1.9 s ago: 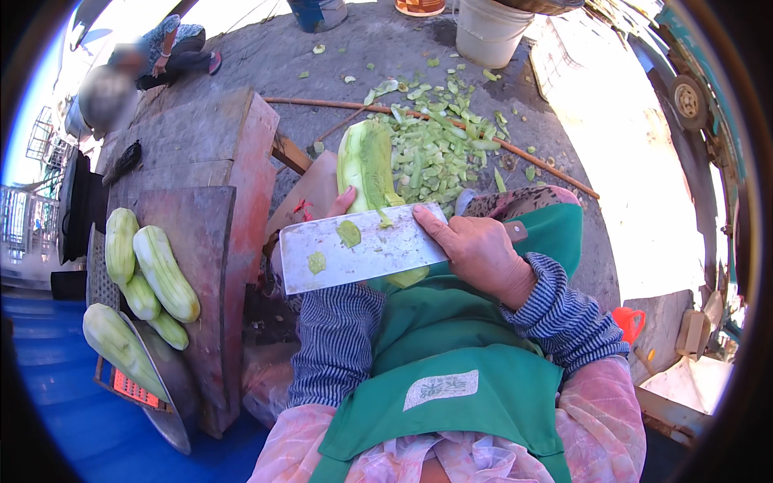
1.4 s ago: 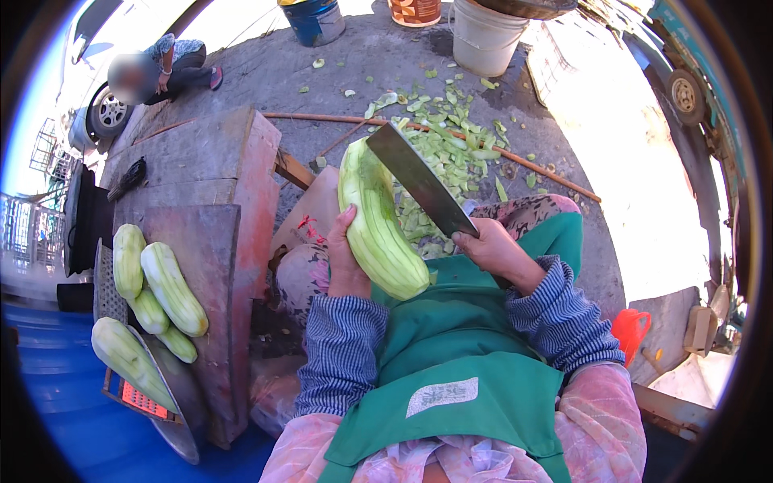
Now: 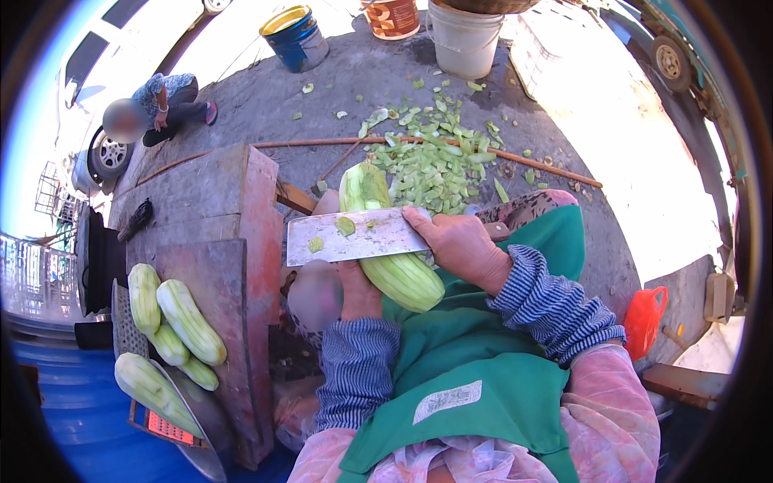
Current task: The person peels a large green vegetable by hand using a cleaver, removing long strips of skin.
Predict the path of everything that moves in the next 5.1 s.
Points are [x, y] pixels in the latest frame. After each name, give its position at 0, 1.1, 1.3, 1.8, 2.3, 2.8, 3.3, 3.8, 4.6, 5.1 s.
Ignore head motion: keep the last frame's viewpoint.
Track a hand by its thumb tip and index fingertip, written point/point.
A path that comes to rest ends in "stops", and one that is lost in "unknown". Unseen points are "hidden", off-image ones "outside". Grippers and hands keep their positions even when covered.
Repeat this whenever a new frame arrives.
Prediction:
steel cleaver: [368, 234] [359, 238] [373, 209] [371, 211] [371, 186] [438, 144] [380, 297] [412, 226] [361, 235] [367, 227]
left hand: [352, 235]/[360, 216] [356, 238]/[364, 219] [365, 239]/[373, 215] [364, 245]/[383, 221] [364, 259]/[388, 223] [357, 258]/[388, 221] [332, 236]/[378, 216] [338, 240]/[375, 217] [332, 242]/[369, 215] [330, 241]/[365, 214]
right hand: [433, 238]/[406, 210] [426, 234]/[398, 209] [435, 214]/[411, 188] [440, 217]/[416, 189] [439, 200]/[412, 167] [454, 196]/[456, 200] [452, 282]/[416, 257] [454, 258]/[442, 238] [434, 251]/[406, 216] [437, 234]/[410, 205]

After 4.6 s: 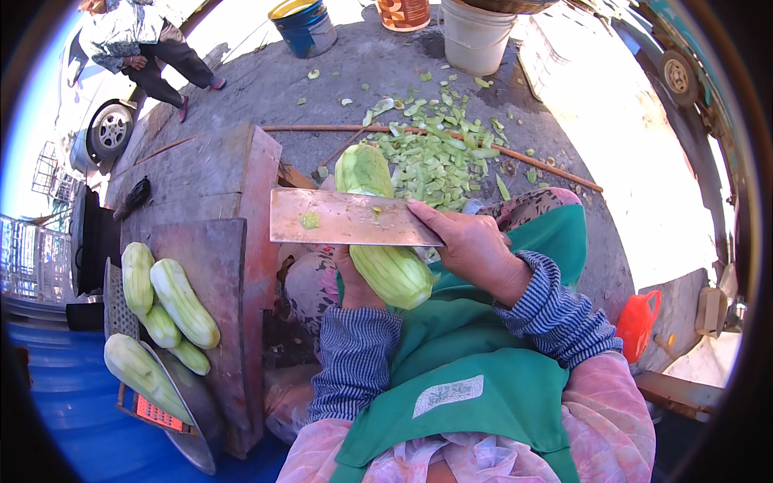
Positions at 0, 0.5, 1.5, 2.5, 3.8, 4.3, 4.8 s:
large green squash: [377, 229] [379, 231] [385, 233] [394, 219] [362, 226] [342, 220] [344, 226]
steel cleaver: [366, 220] [371, 213] [371, 193] [411, 142] [398, 316] [429, 250] [392, 303]
left hand: [335, 226]/[373, 202] [332, 225]/[369, 200] [353, 224]/[391, 202] [389, 237]/[388, 202] [323, 212]/[367, 196] [315, 218]/[332, 192] [310, 218]/[357, 193]
right hand: [438, 240]/[413, 204] [441, 223]/[416, 193] [436, 207]/[415, 175] [416, 194]/[409, 193] [481, 297]/[443, 269] [473, 276]/[461, 250] [471, 285]/[437, 253]

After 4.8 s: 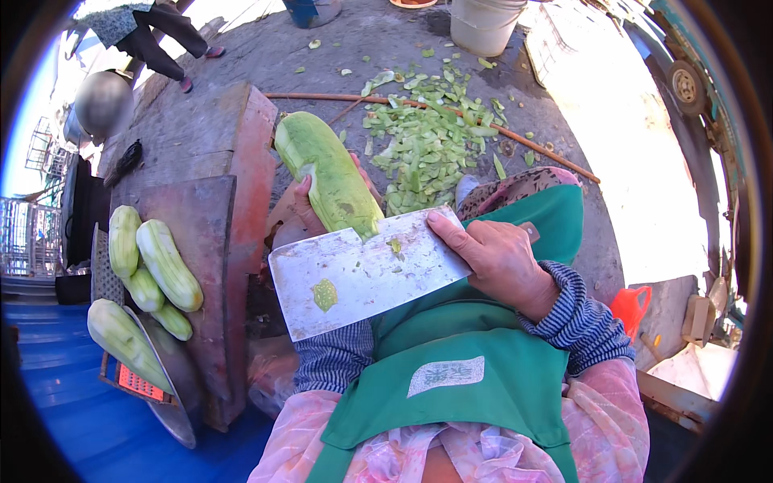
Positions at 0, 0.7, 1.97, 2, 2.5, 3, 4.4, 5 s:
large green squash: [335, 187] [336, 186] [355, 189] [352, 193] [360, 192] [364, 187] [365, 191] [366, 195]
steel cleaver: [380, 268] [356, 288] [403, 232] [406, 201] [383, 263] [374, 263] [396, 233] [400, 223]
left hand: [300, 178]/[350, 155] [301, 180]/[358, 161] [331, 178]/[353, 159] [331, 179]/[352, 159] [344, 179]/[367, 167] [351, 176]/[371, 168] [345, 176]/[370, 172] [343, 178]/[371, 164]
right hand: [463, 256]/[429, 218] [443, 263]/[403, 229] [462, 247]/[444, 219] [460, 248]/[443, 223] [457, 247]/[423, 220] [450, 254]/[414, 223] [471, 242]/[445, 206] [463, 223]/[440, 194]

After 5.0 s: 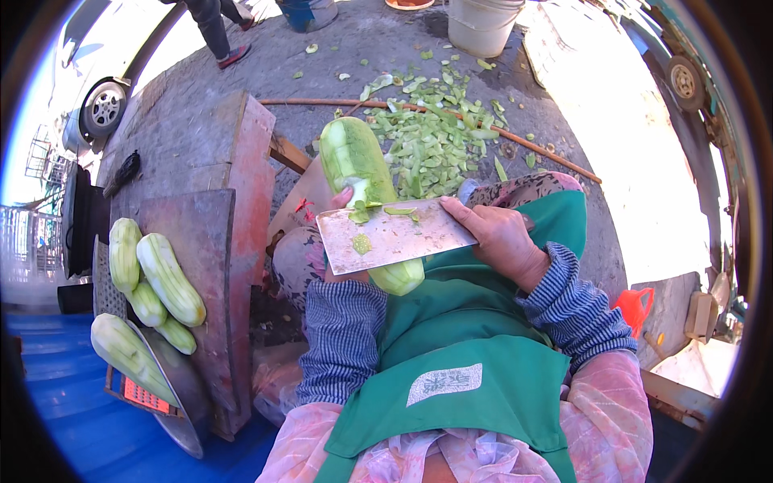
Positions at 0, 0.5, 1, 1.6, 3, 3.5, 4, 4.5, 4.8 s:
large green squash: [368, 205] [358, 203] [369, 207] [359, 204] [350, 205] [348, 203] [351, 208] [338, 209] [336, 209]
steel cleaver: [403, 233] [435, 176] [388, 225] [371, 298] [403, 243] [360, 261] [396, 201] [350, 268] [363, 249]
left hand: [345, 189]/[373, 173] [336, 192]/[358, 176] [342, 188]/[370, 175] [328, 192]/[362, 173] [316, 196]/[352, 169] [310, 194]/[354, 178] [318, 196]/[362, 181] stops
right hand: [467, 232]/[443, 203] [476, 233]/[464, 206] [460, 222]/[430, 191] [458, 277]/[419, 245] [470, 247]/[446, 210] [441, 252]/[408, 222] [446, 228]/[430, 209] [437, 264]/[397, 225] [439, 258]/[409, 219]

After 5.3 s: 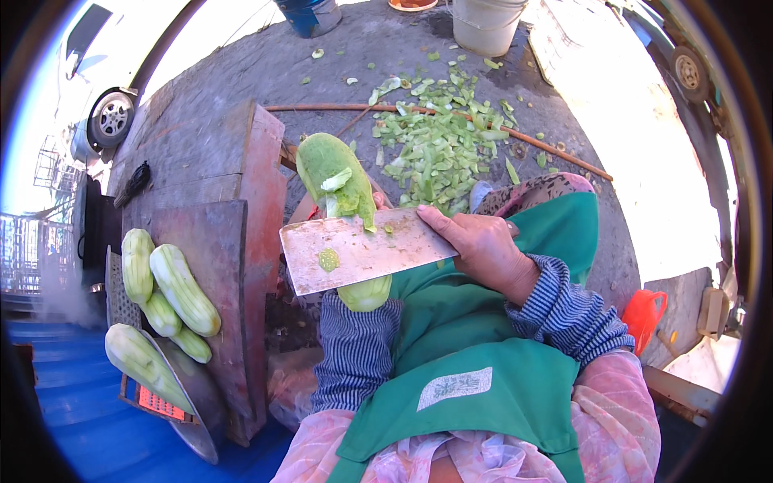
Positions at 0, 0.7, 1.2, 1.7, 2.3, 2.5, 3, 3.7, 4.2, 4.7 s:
large green squash: [350, 220] [353, 220] [371, 214] [380, 209] [380, 213] [383, 217] [390, 218] [391, 220] [398, 223] [401, 223]
steel cleaver: [378, 248] [402, 182] [415, 122] [371, 223] [382, 197] [420, 121] [372, 202] [405, 133] [391, 142] [375, 191]
left hand: [324, 219]/[357, 190] [324, 218]/[361, 206] [336, 207]/[384, 182] [335, 207]/[369, 186] [344, 206]/[375, 184] [368, 212]/[393, 195] [351, 206]/[384, 187] [371, 214]/[396, 197] [377, 228]/[408, 205] [390, 243]/[397, 197]
right hand: [453, 246]/[422, 208] [444, 242]/[437, 238] [417, 210]/[413, 173] [444, 214]/[418, 181] [451, 189]/[428, 158] [481, 160]/[467, 133] [442, 193]/[414, 163] [449, 181]/[444, 172] [458, 149]/[439, 119] [466, 178]/[429, 137]

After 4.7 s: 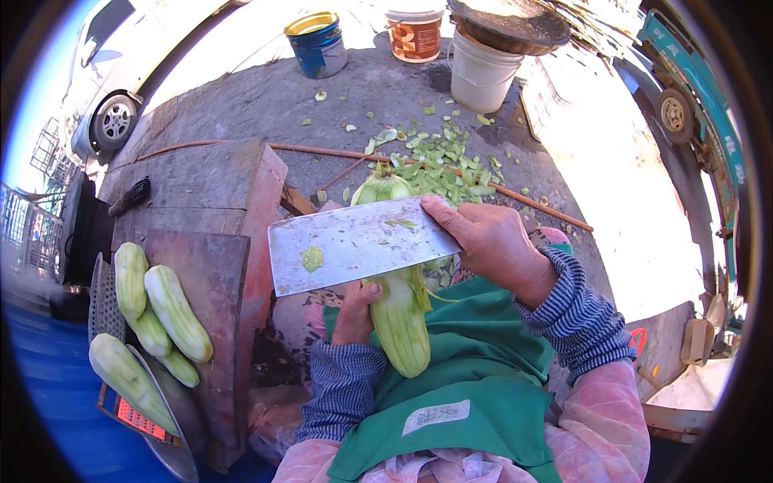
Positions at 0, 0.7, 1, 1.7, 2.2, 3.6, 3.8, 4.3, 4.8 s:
large green squash: [393, 273] [391, 272] [396, 278] [377, 271] [372, 271] [370, 270] [367, 270] [364, 274] [373, 273]
steel cleaver: [373, 243] [428, 158] [400, 197] [424, 177] [376, 283] [373, 266] [367, 262] [426, 200] [359, 279]
left hand: [382, 290]/[389, 248] [395, 292]/[390, 247] [400, 293]/[394, 252] [365, 271]/[386, 249] [350, 266]/[392, 254] [335, 268]/[371, 249] [338, 266]/[368, 247] [332, 264]/[383, 255] [336, 268]/[387, 253]
right hand: [455, 235]/[425, 198] [463, 226]/[462, 225] [468, 223]/[449, 204] [459, 243]/[452, 227] [444, 289]/[423, 256] [438, 269]/[419, 240] [433, 260]/[410, 231] [459, 240]/[450, 217] [423, 278]/[401, 245]

